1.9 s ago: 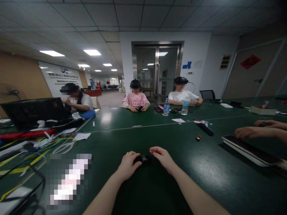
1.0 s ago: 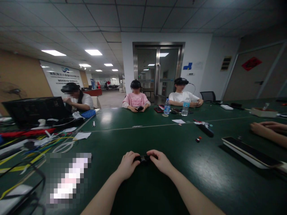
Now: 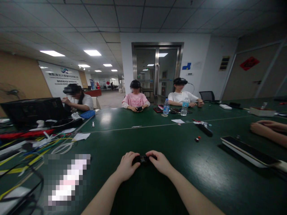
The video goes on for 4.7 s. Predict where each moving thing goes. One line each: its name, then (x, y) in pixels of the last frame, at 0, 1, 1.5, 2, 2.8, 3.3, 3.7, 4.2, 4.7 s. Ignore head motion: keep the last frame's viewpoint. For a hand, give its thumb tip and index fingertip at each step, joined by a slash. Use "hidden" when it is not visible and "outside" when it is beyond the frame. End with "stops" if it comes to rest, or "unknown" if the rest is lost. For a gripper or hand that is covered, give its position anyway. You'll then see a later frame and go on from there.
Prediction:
right hand: (150, 157)/(146, 155) (150, 157)/(146, 155) (150, 158)/(146, 155) (150, 158)/(146, 155) (150, 158)/(146, 155) (150, 158)/(146, 154) (146, 163)/(144, 157) (146, 166)/(144, 161) (146, 165)/(143, 161)

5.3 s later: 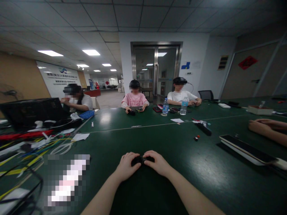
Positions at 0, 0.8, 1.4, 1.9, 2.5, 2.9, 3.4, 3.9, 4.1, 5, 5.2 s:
small USB receiver: hidden (150, 151) (157, 145) (158, 144) (158, 144) (159, 143) (159, 143) (147, 150) hidden hidden hidden
right hand: (145, 162)/(143, 159) (150, 152)/(149, 149) (159, 145)/(157, 142) (160, 144)/(159, 142) (161, 144)/(159, 142) (161, 144)/(159, 142) (160, 144)/(159, 142) (149, 153)/(148, 147) (145, 163)/(142, 158) stops

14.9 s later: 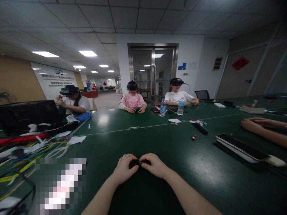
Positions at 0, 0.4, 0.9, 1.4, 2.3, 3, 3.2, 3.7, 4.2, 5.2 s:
small USB receiver: hidden hidden hidden hidden (149, 149) (154, 145) stops
right hand: (142, 166)/(139, 162) (142, 166)/(140, 162) (142, 166)/(139, 162) (143, 162)/(140, 158) (151, 150)/(149, 147) (156, 146)/(155, 143) (157, 145)/(156, 143) stops

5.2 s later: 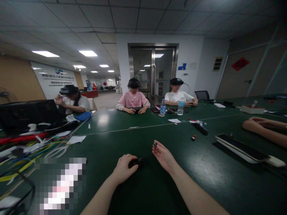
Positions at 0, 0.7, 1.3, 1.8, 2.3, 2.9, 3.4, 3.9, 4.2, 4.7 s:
right hand: (157, 145)/(156, 141) (157, 146)/(155, 141) (156, 146)/(155, 142) (156, 146)/(154, 142) (152, 149)/(151, 144) (143, 165)/(140, 161) (143, 168)/(140, 164) (145, 166)/(140, 157) stops

